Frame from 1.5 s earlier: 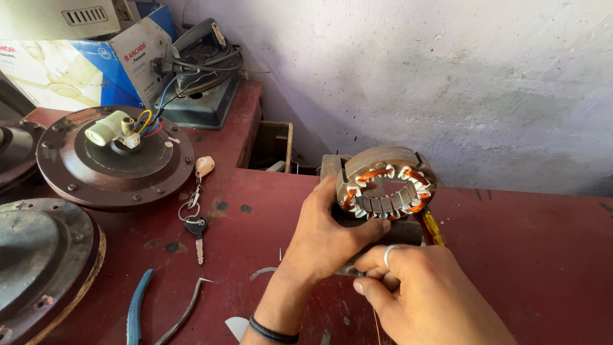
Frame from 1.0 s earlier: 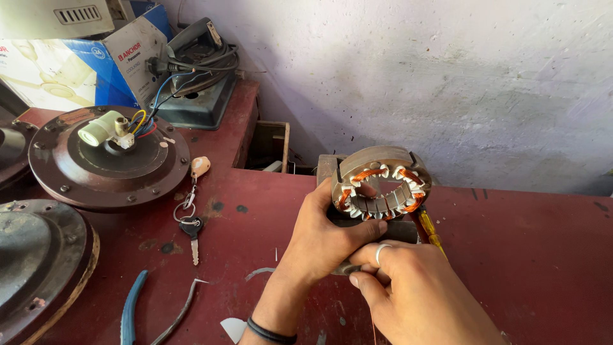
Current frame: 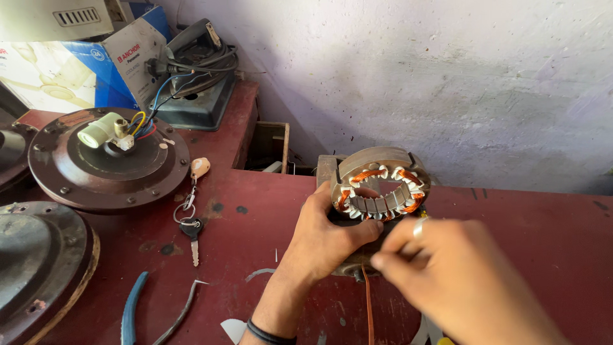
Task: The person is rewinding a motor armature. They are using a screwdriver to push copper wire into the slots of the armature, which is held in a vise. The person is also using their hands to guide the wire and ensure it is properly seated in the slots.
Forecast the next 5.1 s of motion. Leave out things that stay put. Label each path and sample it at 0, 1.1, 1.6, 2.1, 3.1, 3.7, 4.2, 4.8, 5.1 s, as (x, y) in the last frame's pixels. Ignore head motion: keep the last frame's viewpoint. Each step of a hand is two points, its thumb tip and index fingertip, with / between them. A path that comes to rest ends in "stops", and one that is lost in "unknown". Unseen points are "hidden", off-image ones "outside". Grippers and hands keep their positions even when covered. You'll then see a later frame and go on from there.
round motor stator with copper windings: (380, 184) (381, 182) (382, 184) (382, 185) (383, 181) (407, 168) (424, 205) (420, 190) (420, 187)
left hand: (375, 228)/(367, 197) (374, 220)/(370, 195) (372, 223)/(370, 188) (366, 223)/(365, 192) (376, 219)/(367, 181) (396, 209)/(394, 170) (423, 255)/(415, 199) (370, 265)/(349, 234) (361, 272)/(350, 250)
right hand: (385, 264)/(391, 258) (390, 220)/(396, 176) (387, 225)/(386, 182) (388, 225)/(386, 187) (384, 216)/(393, 170) (409, 211)/(426, 169) (426, 246)/(427, 203) (425, 235)/(410, 195) (422, 230)/(404, 201)

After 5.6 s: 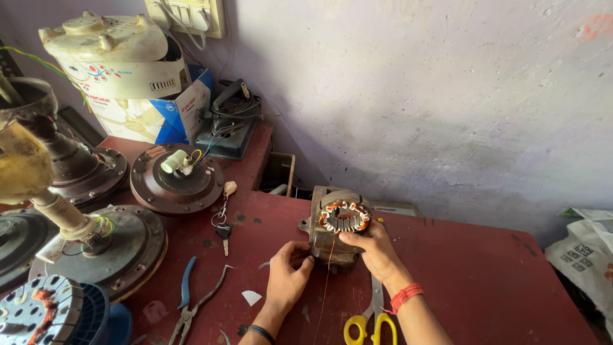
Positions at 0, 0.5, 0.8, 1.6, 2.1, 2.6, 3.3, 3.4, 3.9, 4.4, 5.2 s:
yellow-handled screwdriver: (380, 221) (381, 227) (382, 231) (400, 224) (384, 280) (367, 283) (364, 287) (362, 289) (362, 293) (367, 290) (335, 289)
round motor stator with copper windings: (345, 213) (345, 207) (338, 208) stops
left hand: (311, 257)/(309, 249) (311, 254)/(309, 243) (322, 234)/(310, 203) (334, 227)/(332, 206) (333, 228)/(331, 207) (333, 227)/(330, 207) (332, 226)/(329, 206) (332, 227)/(329, 206) (332, 227)/(329, 206) (332, 226)/(327, 207) (328, 228)/(329, 209)
right hand: (343, 236)/(339, 219) (347, 231)/(344, 219) (380, 242)/(385, 228) (388, 251)/(386, 250) (351, 245)/(356, 241) (340, 240)/(344, 231) (339, 239)/(342, 235) (339, 242)/(342, 237) (340, 242)/(344, 242) (334, 248)/(336, 245) (321, 244)/(325, 236)

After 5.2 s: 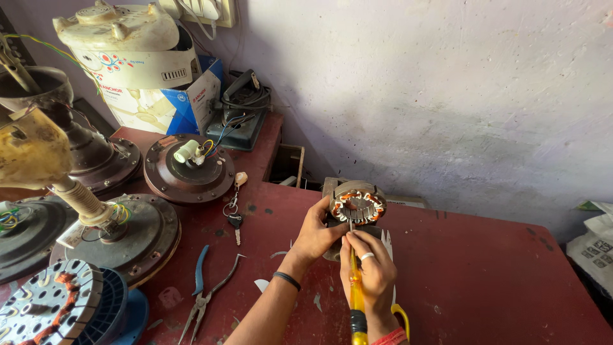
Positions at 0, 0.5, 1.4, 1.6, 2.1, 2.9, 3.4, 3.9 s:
yellow-handled screwdriver: (356, 286) (358, 280) (396, 267) (392, 269) (404, 287) (429, 273) (400, 285) (387, 283)
right hand: (344, 240)/(349, 232) (343, 240)/(349, 233) (363, 228)/(368, 228) (363, 231)/(366, 232) (370, 244)/(372, 242) (382, 235)/(378, 238) (372, 243)/(374, 241) (366, 241)/(369, 238)

